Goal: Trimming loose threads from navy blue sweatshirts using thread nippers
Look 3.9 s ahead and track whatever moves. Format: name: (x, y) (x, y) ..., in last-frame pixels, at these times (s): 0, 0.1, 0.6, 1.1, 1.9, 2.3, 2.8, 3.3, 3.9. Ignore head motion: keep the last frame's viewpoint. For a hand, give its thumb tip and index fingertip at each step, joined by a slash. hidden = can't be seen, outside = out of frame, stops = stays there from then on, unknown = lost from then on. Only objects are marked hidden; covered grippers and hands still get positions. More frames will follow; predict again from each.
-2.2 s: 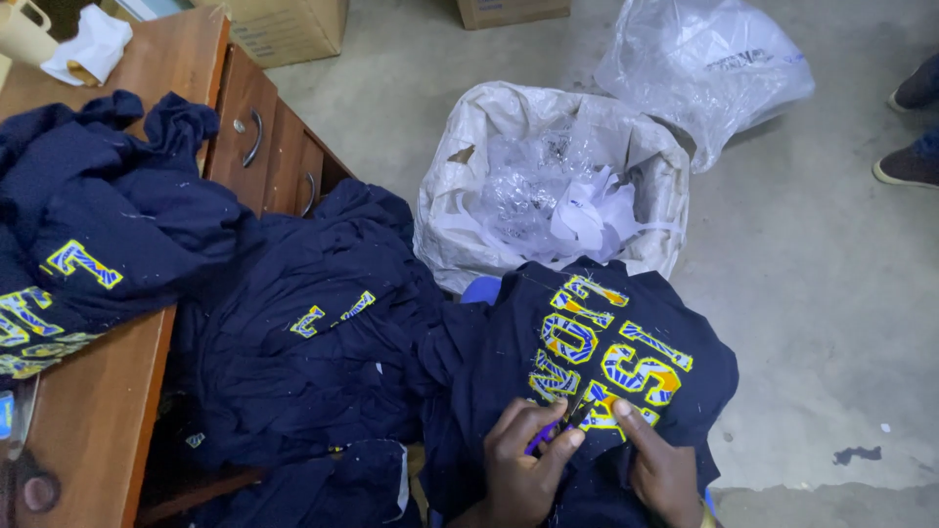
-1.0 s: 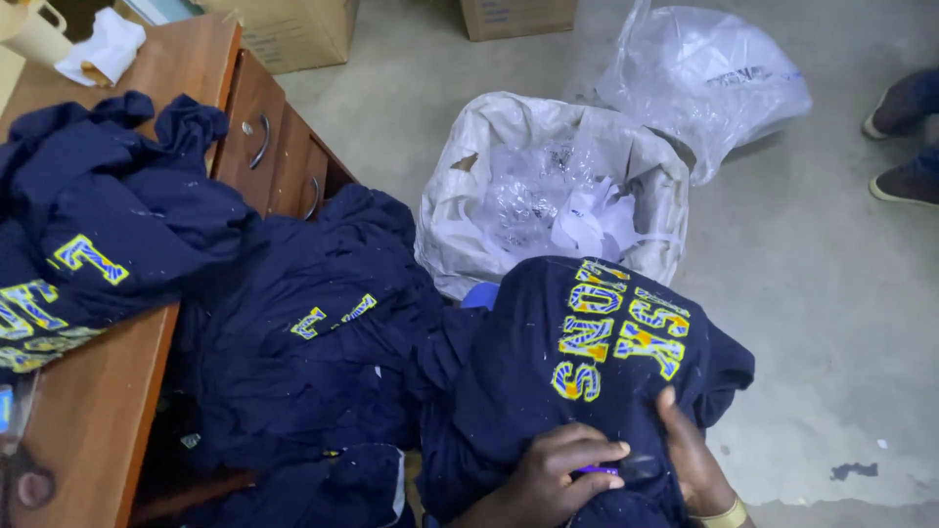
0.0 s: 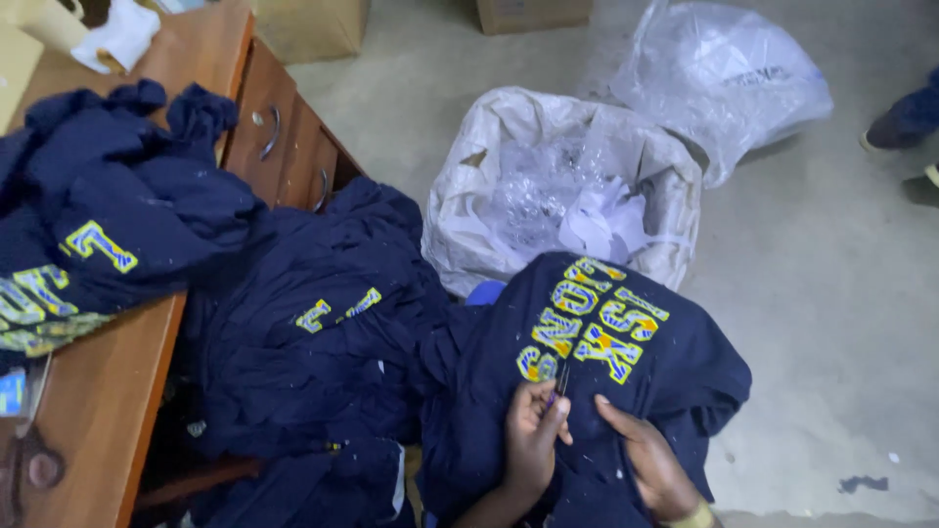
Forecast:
navy sweatshirt with ISK LIONS lettering: (581, 364) (584, 367) (589, 362) (598, 368) (598, 369) (597, 370) (599, 372) (604, 371) (608, 378)
purple thread nippers: (559, 393) (566, 404) (569, 425) (563, 426) (566, 424) (571, 421) (570, 422) (562, 421) (543, 402)
left hand: (565, 404)/(558, 389) (570, 411)/(566, 396) (586, 432)/(580, 409) (581, 421)/(570, 403) (578, 418)/(570, 404) (583, 418)/(572, 400) (581, 415)/(573, 398) (570, 420)/(561, 400) (551, 409)/(558, 390)
right hand: (595, 438)/(592, 399) (615, 415)/(594, 396) (625, 356)/(599, 342) (602, 370)/(614, 341) (608, 372)/(623, 343) (608, 404)/(603, 381) (614, 390)/(623, 368) (637, 409)/(627, 380) (635, 414)/(632, 380)

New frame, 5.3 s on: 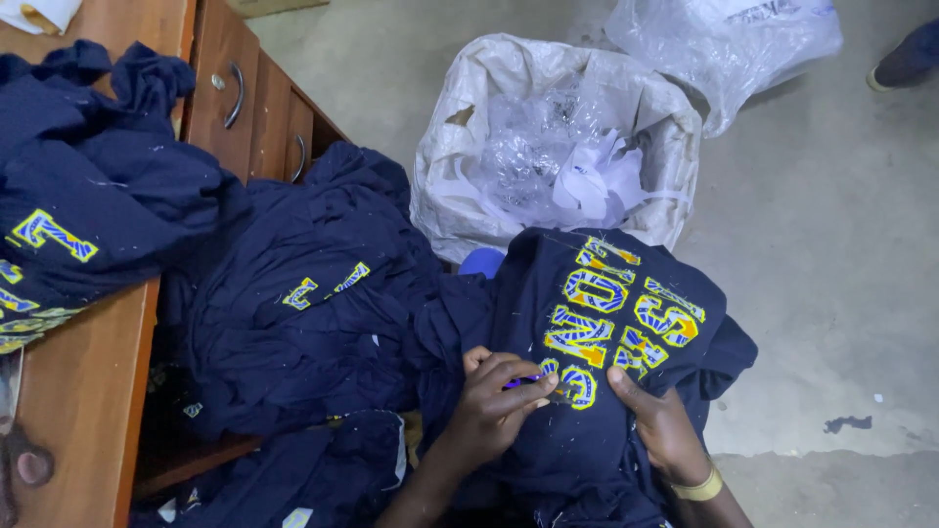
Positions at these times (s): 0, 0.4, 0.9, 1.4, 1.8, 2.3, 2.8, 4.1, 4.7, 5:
purple thread nippers: (537, 384) (541, 382) (546, 395) (556, 392) (554, 381) (549, 390) (557, 388) (552, 383) (544, 390) (540, 386)
right hand: (617, 366)/(618, 332) (617, 369)/(620, 334) (614, 374)/(617, 335) (601, 397)/(595, 346) (597, 393)/(591, 347) (606, 393)/(601, 344) (602, 397)/(596, 349) (602, 396)/(593, 357) (606, 398)/(601, 355) (612, 397)/(611, 351)

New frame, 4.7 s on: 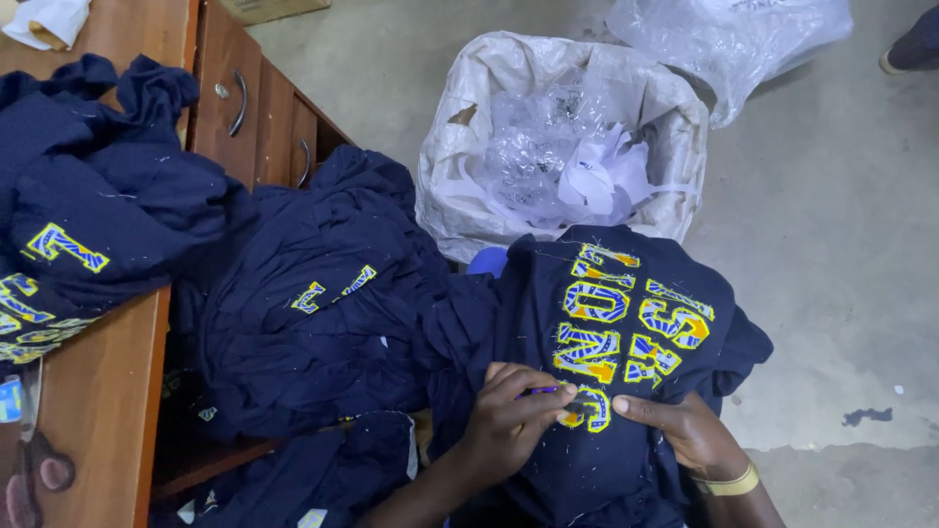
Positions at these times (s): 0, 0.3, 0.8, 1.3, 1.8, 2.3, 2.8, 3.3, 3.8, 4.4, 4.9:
purple thread nippers: (553, 392) (548, 387) (550, 405) (555, 408) (574, 419) (573, 416) (570, 414) (570, 413) (562, 388) (556, 387) (560, 379)
left hand: (562, 407)/(572, 393) (562, 402)/(567, 386) (564, 412)/(572, 401) (562, 411)/(561, 390) (583, 420)/(566, 399) (586, 422)/(573, 401) (580, 418)/(570, 400) (579, 417)/(571, 402) (567, 397)/(570, 380) (560, 388)/(570, 378) (564, 386)/(574, 373)
right hand: (616, 397)/(611, 354) (622, 397)/(621, 350) (624, 397)/(620, 348) (624, 398)/(621, 346) (619, 414)/(615, 380) (622, 395)/(619, 364) (624, 408)/(620, 374) (633, 414)/(619, 384) (647, 416)/(630, 395) (646, 415)/(633, 390) (640, 413)/(621, 389)

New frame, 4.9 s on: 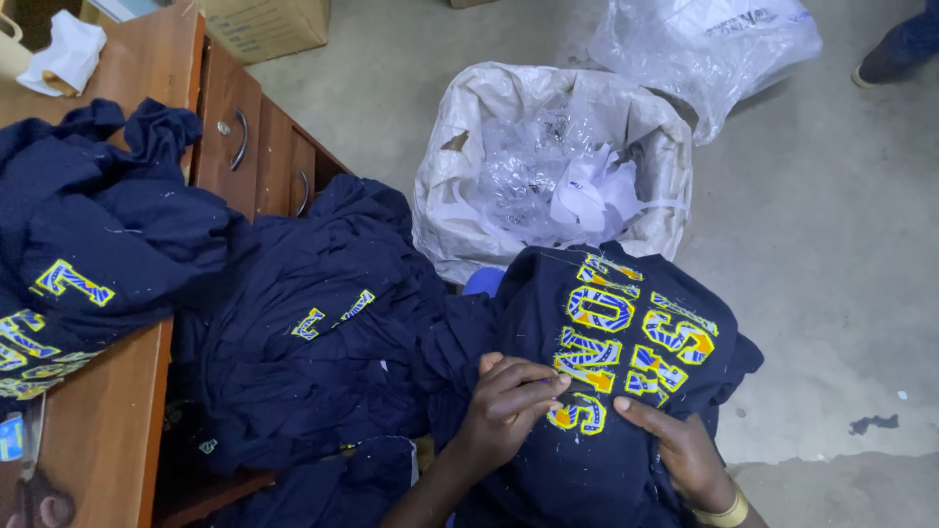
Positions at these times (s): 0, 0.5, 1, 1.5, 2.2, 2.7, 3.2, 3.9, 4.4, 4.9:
purple thread nippers: (555, 389) (563, 384) (575, 382) (577, 379) (575, 381) (576, 383) (560, 387) (557, 389) (543, 411) (538, 402)
left hand: (559, 395)/(567, 381) (561, 384)/(576, 388) (572, 392)/(588, 389) (570, 383)/(588, 388) (569, 385)/(582, 392) (570, 382)/(584, 393) (560, 398)/(570, 395) (563, 396)/(569, 396) (554, 428)/(557, 412) (542, 417)/(553, 405)
right hand: (638, 422)/(618, 399) (631, 421)/(617, 392) (622, 407)/(609, 379) (616, 395)/(602, 374) (619, 419)/(604, 392) (615, 398)/(606, 367) (640, 414)/(616, 397) (634, 417)/(615, 399) (648, 400)/(617, 354) (649, 391)/(620, 358)

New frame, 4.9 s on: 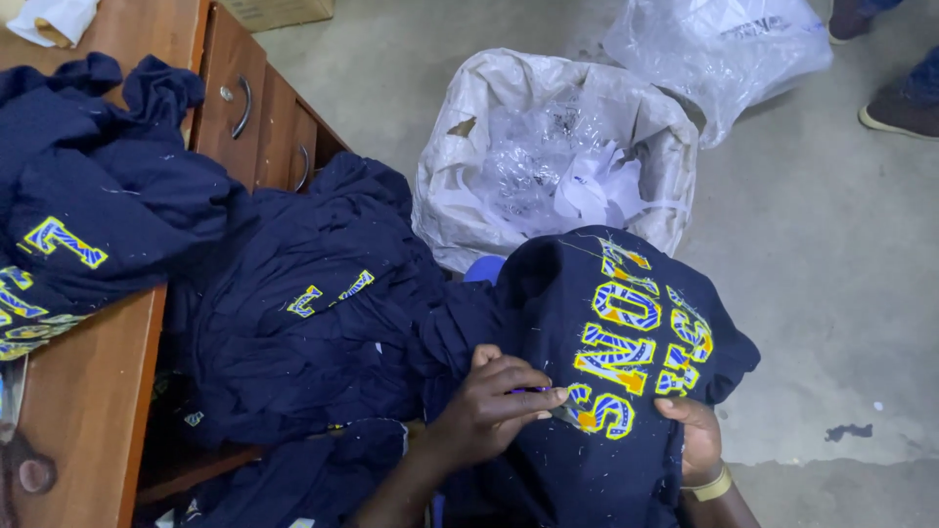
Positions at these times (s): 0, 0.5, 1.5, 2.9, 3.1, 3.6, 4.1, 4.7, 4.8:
purple thread nippers: (549, 396) (545, 390) (554, 434) (552, 408) (556, 406) (554, 403) (555, 397) stops
left hand: (551, 412)/(564, 400) (553, 396)/(566, 399) (574, 438)/(565, 409) (562, 408)/(555, 387) (565, 409)/(560, 389) (563, 407)/(558, 386) (564, 399)/(562, 387) (558, 398)/(566, 387) (552, 390)/(566, 387)

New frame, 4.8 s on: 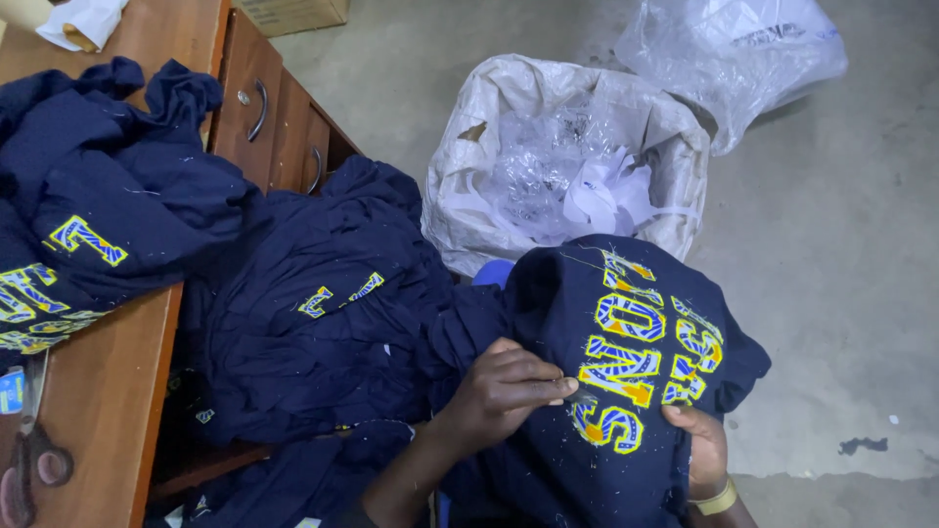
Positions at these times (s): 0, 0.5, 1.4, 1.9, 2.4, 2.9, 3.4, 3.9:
navy sweatshirt with ISK LIONS lettering: (628, 375) (624, 368) (609, 374) (607, 382) (629, 359) stops
purple thread nippers: (563, 393) (555, 386) (560, 418) (536, 416) (556, 405) (560, 414) stops
left hand: (559, 392)/(573, 389) (562, 393)/(566, 375) (571, 417)/(571, 395) (562, 409)/(556, 384) (580, 403)/(573, 379) (572, 411)/(562, 391) (578, 413)/(567, 392) (568, 412)/(561, 390)
right hand: (663, 399)/(638, 364) (661, 390)/(643, 365) (613, 407)/(593, 383) (609, 429)/(596, 403) (632, 409)/(627, 378) (643, 411)/(641, 378) (638, 410)/(642, 377) (619, 435)/(608, 402)

